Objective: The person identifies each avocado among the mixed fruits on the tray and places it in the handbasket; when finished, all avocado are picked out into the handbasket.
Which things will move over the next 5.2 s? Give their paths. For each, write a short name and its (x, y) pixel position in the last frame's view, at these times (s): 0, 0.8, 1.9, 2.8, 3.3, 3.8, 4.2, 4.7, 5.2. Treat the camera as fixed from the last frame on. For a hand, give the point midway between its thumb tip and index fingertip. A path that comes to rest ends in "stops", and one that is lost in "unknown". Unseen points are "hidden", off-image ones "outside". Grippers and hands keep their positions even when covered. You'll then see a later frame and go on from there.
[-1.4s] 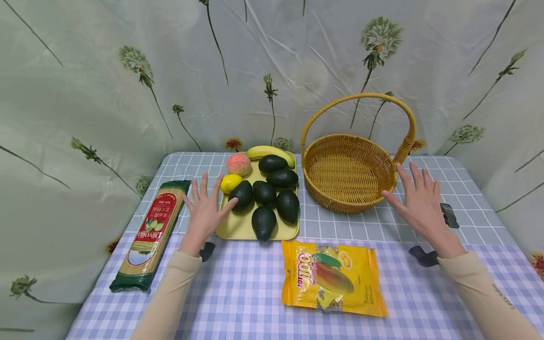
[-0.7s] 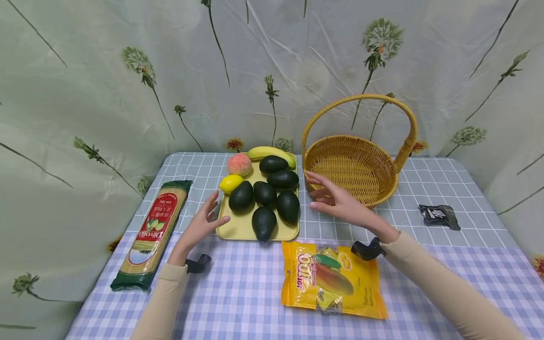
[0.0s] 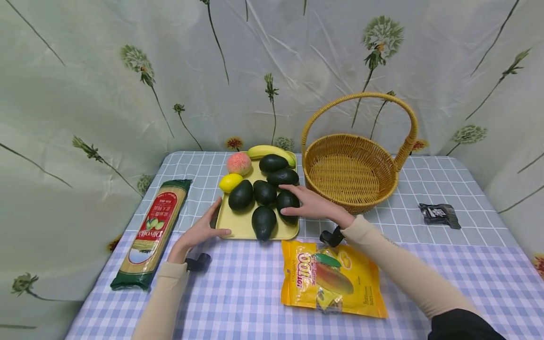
dark green avocado: (288, 206) (292, 202) (331, 154) (323, 168) stops
dark green avocado: (264, 222) (264, 222) (264, 222) (264, 222) (264, 222) (264, 222) (264, 222) (267, 223) (307, 199)
right hand: (278, 199) (284, 196) (328, 146) (326, 156) (323, 162) (282, 206) (257, 219) (257, 225) (300, 196)

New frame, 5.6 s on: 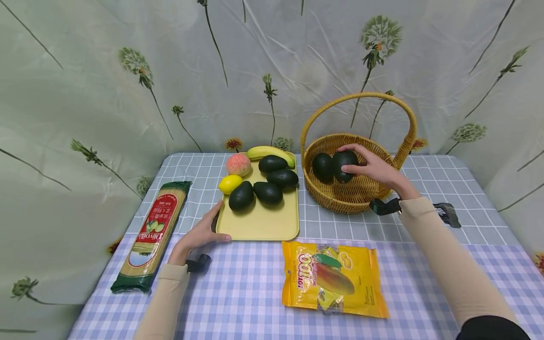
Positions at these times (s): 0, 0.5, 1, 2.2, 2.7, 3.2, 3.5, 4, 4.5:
dark green avocado: (344, 165) (349, 152) (346, 160) stops
dark green avocado: (268, 194) (268, 194) (268, 194) (268, 194) (268, 194) (268, 193) (268, 194) (274, 186) (330, 166)
right hand: (338, 160) (343, 147) (342, 154) (327, 158) (279, 183) (260, 192) (259, 198) (268, 190) (329, 165)

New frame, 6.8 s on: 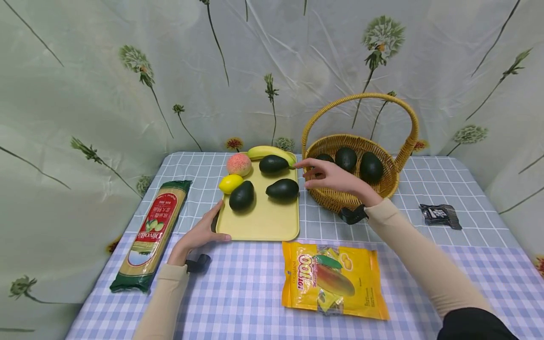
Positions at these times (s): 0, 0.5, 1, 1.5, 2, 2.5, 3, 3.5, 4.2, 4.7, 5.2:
dark green avocado: (283, 190) (280, 194) (278, 195) (310, 174) (342, 176) (336, 186) (330, 187) stops
right hand: (298, 176) (273, 197) (273, 199) (303, 174) (337, 172) (329, 181) (328, 185) (319, 175) (257, 188) (239, 190) (243, 191)

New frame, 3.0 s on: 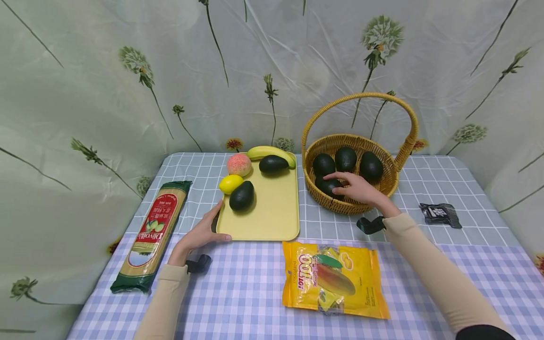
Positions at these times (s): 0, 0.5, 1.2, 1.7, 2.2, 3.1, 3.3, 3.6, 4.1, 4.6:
dark green avocado: (242, 195) (242, 195) (242, 195) (242, 197) (246, 195) (345, 170) (361, 171) (362, 177) (355, 187) (353, 188)
right hand: (328, 185) (319, 174) (257, 188) (239, 190) (243, 191) (347, 164) (362, 164) (362, 171) (345, 183) (353, 170)

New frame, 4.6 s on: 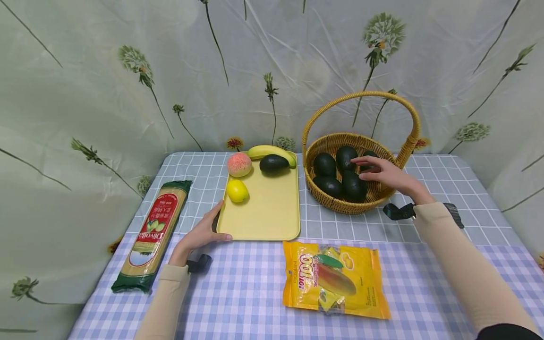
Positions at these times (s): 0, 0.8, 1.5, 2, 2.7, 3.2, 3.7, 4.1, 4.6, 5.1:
dark green avocado: (275, 164) (275, 164) (271, 164) (270, 168) (271, 177) (272, 177) (327, 174) (379, 171) (380, 172) hidden
right hand: (354, 169) (292, 170) (259, 160) (262, 170) (263, 175) (266, 175) (322, 169) (377, 167) (378, 170) unknown

